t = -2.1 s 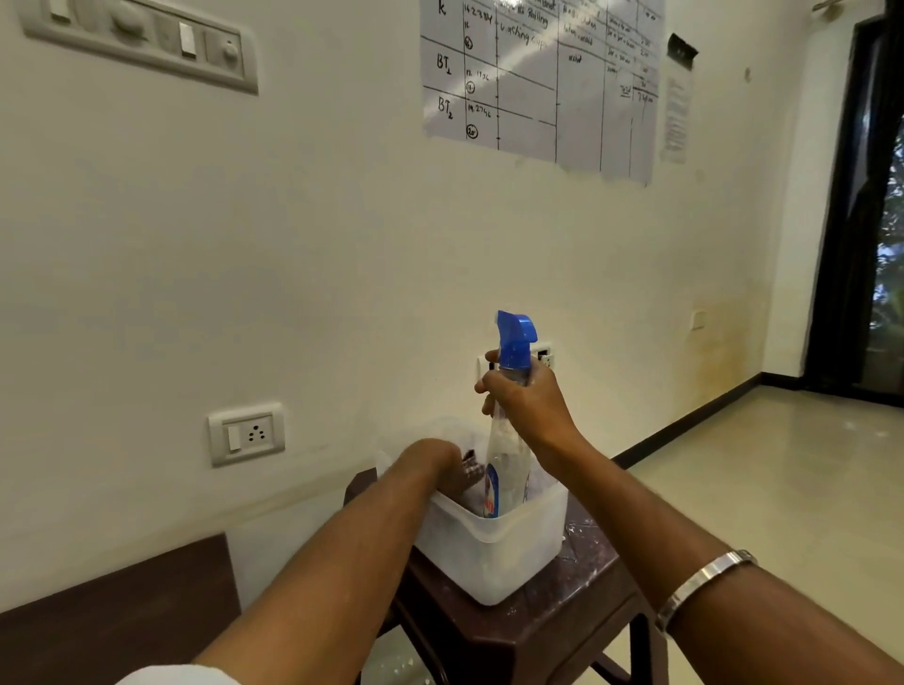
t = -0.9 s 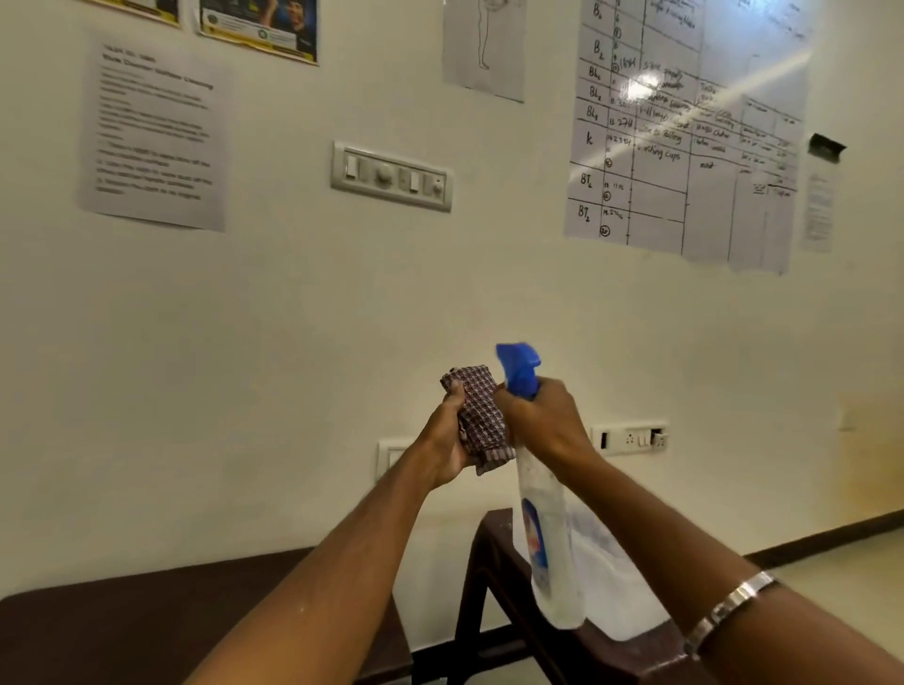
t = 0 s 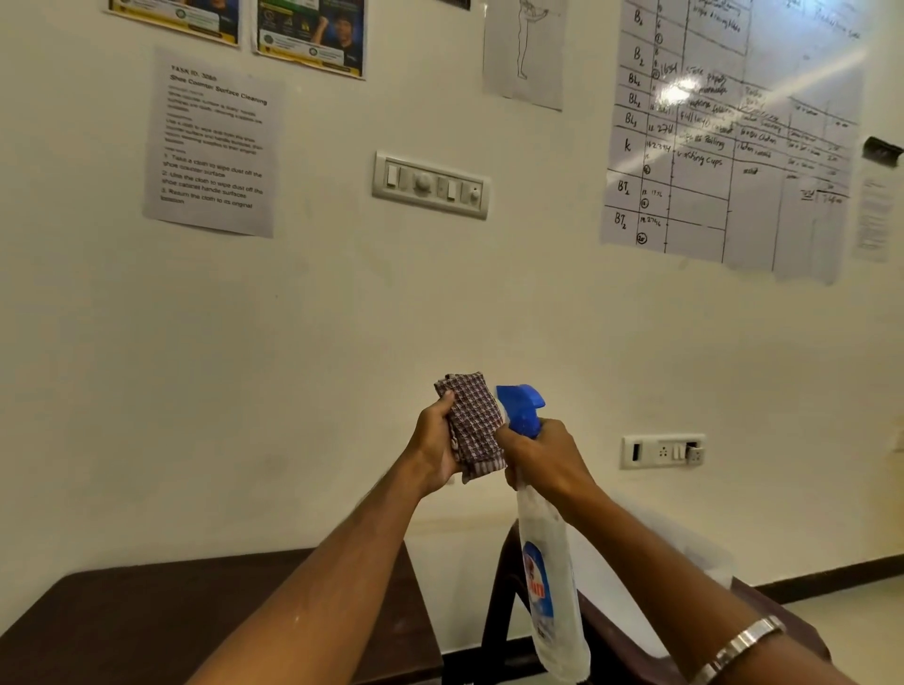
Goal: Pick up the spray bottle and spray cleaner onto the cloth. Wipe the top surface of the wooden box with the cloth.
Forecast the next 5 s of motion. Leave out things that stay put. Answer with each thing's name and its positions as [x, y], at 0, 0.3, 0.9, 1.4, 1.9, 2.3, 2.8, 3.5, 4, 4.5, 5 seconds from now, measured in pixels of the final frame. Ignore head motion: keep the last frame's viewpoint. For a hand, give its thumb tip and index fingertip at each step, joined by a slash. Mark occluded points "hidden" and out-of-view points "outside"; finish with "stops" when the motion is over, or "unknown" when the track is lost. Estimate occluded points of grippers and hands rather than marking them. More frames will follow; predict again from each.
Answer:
clear spray bottle with blue trigger: [542, 531] [541, 549] [535, 580] [559, 588] [563, 555] [612, 500] [680, 448] [675, 507] stops
folded checkered cloth: [473, 425] [471, 426] [462, 422] [463, 419] [478, 426] [526, 422] [597, 420] [598, 468] [580, 474] [543, 456] [448, 466]
left hand: [452, 396]/[485, 406] [448, 397]/[482, 407] [444, 397]/[479, 409] [443, 393]/[474, 402] [457, 397]/[486, 406] [507, 390]/[530, 399] [582, 384]/[592, 389] [583, 434]/[585, 435] [563, 438]/[568, 439] [514, 417]/[533, 425] [429, 431]/[463, 452]
right hand: [495, 431]/[500, 444] [492, 449]/[497, 461] [477, 486]/[486, 496] [501, 492]/[510, 499] [511, 450]/[518, 462] [563, 403]/[570, 410] [640, 350]/[651, 364] [654, 429]/[671, 437] [648, 438]/[729, 439] [574, 426]/[565, 428] [452, 434]/[441, 434]

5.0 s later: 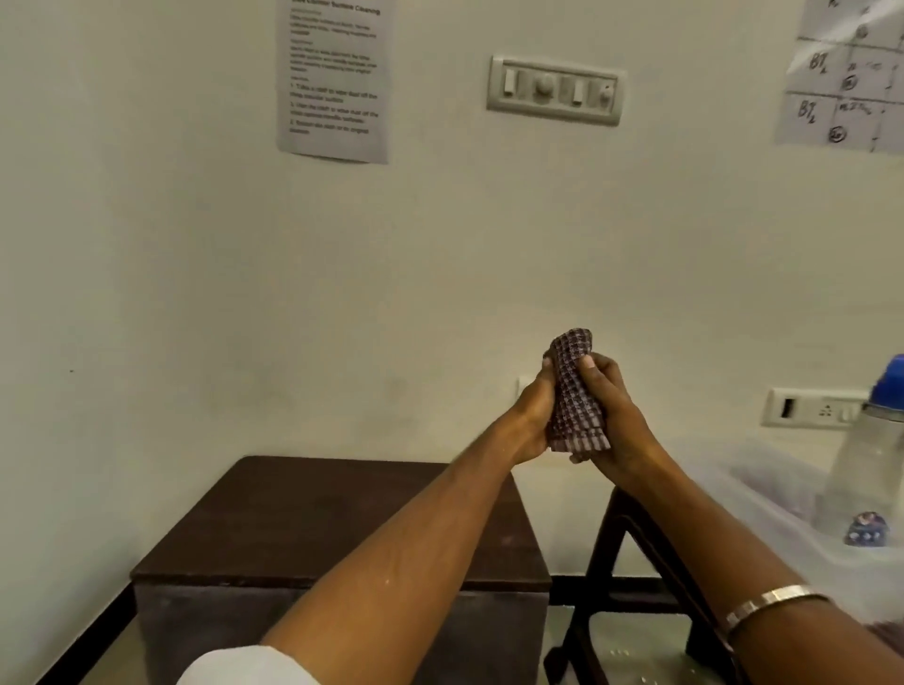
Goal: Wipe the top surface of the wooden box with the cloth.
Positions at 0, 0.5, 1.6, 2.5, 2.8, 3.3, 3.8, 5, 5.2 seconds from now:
folded checkered cloth: [573, 394] [514, 457] [479, 460] [458, 499] [497, 506] [453, 516] [486, 523] [483, 486] [500, 477]
left hand: [552, 357]/[589, 382] [454, 446]/[446, 435] [346, 499]/[336, 478] [324, 531]/[318, 509] [321, 532]/[318, 510] stops
right hand: [581, 360]/[567, 360] [518, 429]/[526, 426] [472, 464]/[483, 456] [448, 510]/[451, 488] [487, 515]/[493, 493] [442, 529]/[446, 505] [469, 533]/[479, 511] [472, 494]/[480, 477] [491, 484]/[499, 469]

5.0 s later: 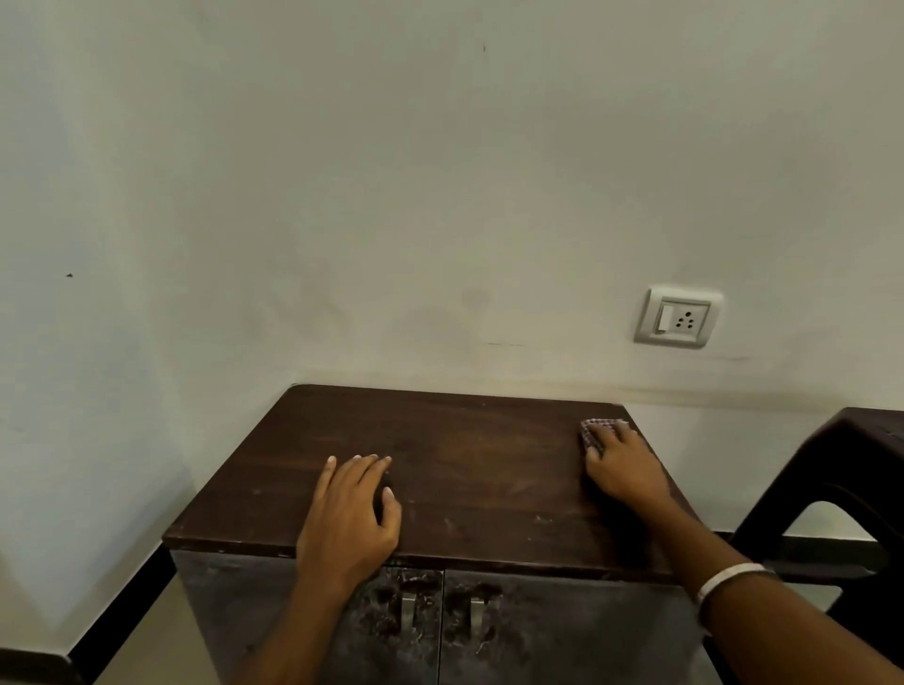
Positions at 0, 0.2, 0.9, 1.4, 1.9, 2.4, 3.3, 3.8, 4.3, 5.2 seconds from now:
folded checkered cloth: [602, 434] [620, 422] [561, 402] [523, 410] [469, 429] [629, 452] [499, 481] [479, 468] [378, 447] [385, 409]
left hand: [389, 492]/[387, 463] [393, 491]/[390, 461] [392, 494]/[393, 461] [390, 492]/[389, 461] [391, 493]/[389, 458] [390, 495]/[388, 461] [333, 489]/[336, 454] [321, 486]/[323, 451] stops
right hand: [589, 445]/[593, 421] [609, 431]/[615, 411] [542, 411]/[550, 392] [509, 420]/[515, 398] [453, 448]/[459, 420] [607, 465]/[617, 439] [469, 498]/[484, 460] [459, 485]/[471, 450] [355, 468]/[365, 434] [373, 426]/[381, 399]

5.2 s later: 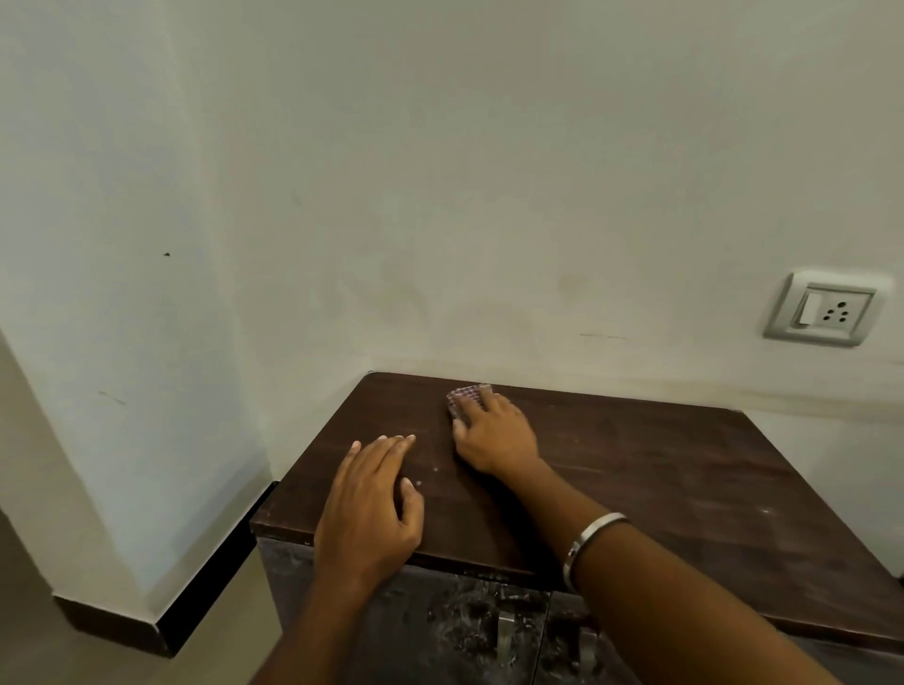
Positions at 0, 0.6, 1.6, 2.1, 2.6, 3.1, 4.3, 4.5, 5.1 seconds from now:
folded checkered cloth: [469, 401] [470, 388] [410, 430] [692, 450] [424, 460] [505, 443] [368, 373] [346, 388] [294, 509]
left hand: [407, 480]/[410, 437] [410, 479]/[412, 434] [323, 474]/[317, 444] [329, 478]/[318, 447] [329, 482]/[315, 450] [322, 478]/[314, 443] [320, 466]/[318, 436] [318, 465]/[312, 431] [277, 520]/[282, 478]
right hand: [457, 419]/[463, 391] [453, 403]/[459, 378] [395, 450]/[403, 415] [667, 461]/[677, 432] [400, 489]/[410, 445] [485, 463]/[496, 427] [361, 387]/[365, 361] [340, 401]/[340, 376] [269, 530]/[272, 473]

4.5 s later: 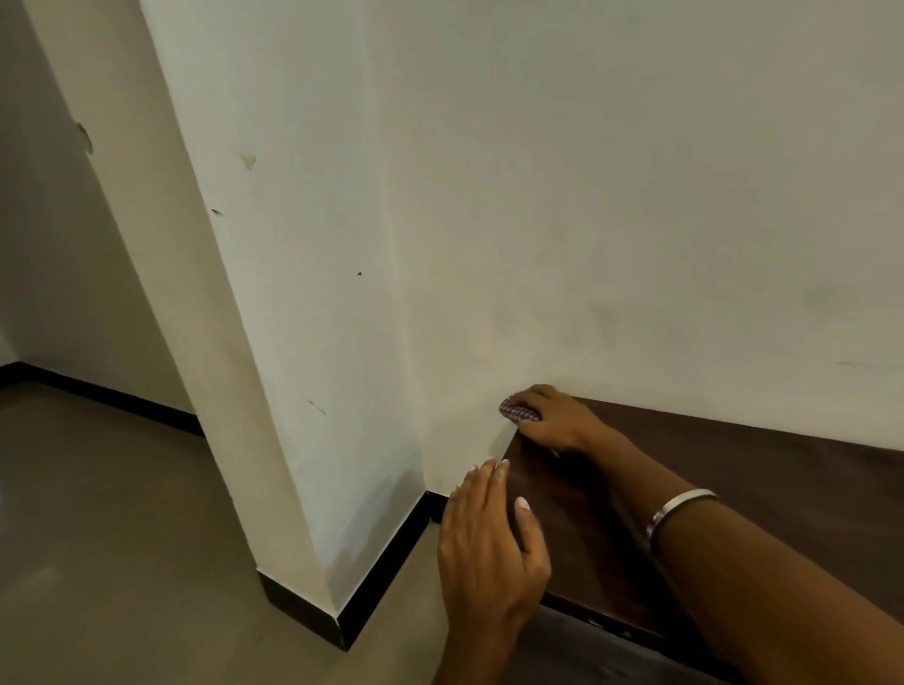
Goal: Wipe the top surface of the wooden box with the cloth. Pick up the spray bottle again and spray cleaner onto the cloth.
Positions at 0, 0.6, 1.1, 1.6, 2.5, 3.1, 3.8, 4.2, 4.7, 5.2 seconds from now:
folded checkered cloth: [521, 411] [503, 551] [701, 622] outside outside hidden hidden hidden hidden hidden
left hand: [523, 504]/[506, 461] [496, 566]/[493, 516] [637, 670]/[626, 573] outside/[774, 635] outside unknown
right hand: [517, 425]/[513, 397] [484, 573]/[475, 505] [716, 677]/[673, 580] outside unknown

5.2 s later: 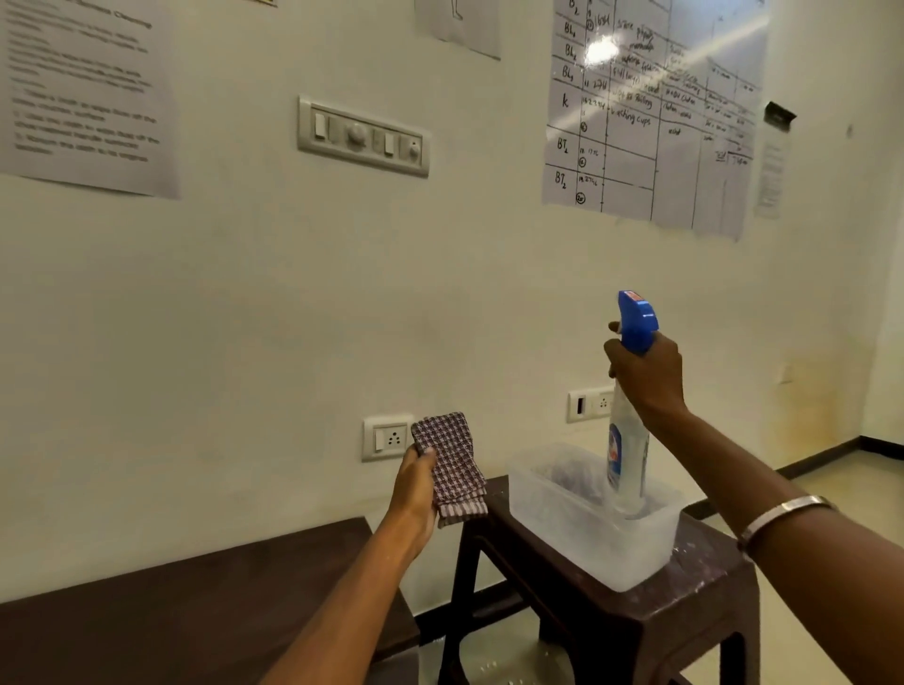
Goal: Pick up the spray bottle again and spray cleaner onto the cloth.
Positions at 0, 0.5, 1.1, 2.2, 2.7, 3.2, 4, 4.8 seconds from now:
clear spray bottle with blue trigger: [630, 410] [570, 428] [430, 579] [470, 607] [476, 632] [490, 619] [603, 398] [631, 453]
folded checkered cloth: [452, 466] [419, 460] [361, 466] [361, 470] [363, 469] [389, 470] [527, 393] [490, 468]
left hand: [432, 453]/[442, 438] [398, 448]/[414, 430] [342, 453]/[360, 434] [337, 458]/[347, 436] [338, 458]/[348, 435] [368, 459]/[378, 437] [504, 379]/[512, 365] [467, 454]/[480, 439]
right hand: [610, 347]/[611, 334] [532, 339]/[539, 353] [380, 473]/[383, 495] [409, 518]/[417, 535] [415, 542]/[423, 555] [431, 531]/[439, 546] [579, 298]/[589, 323] [608, 392]/[636, 401]

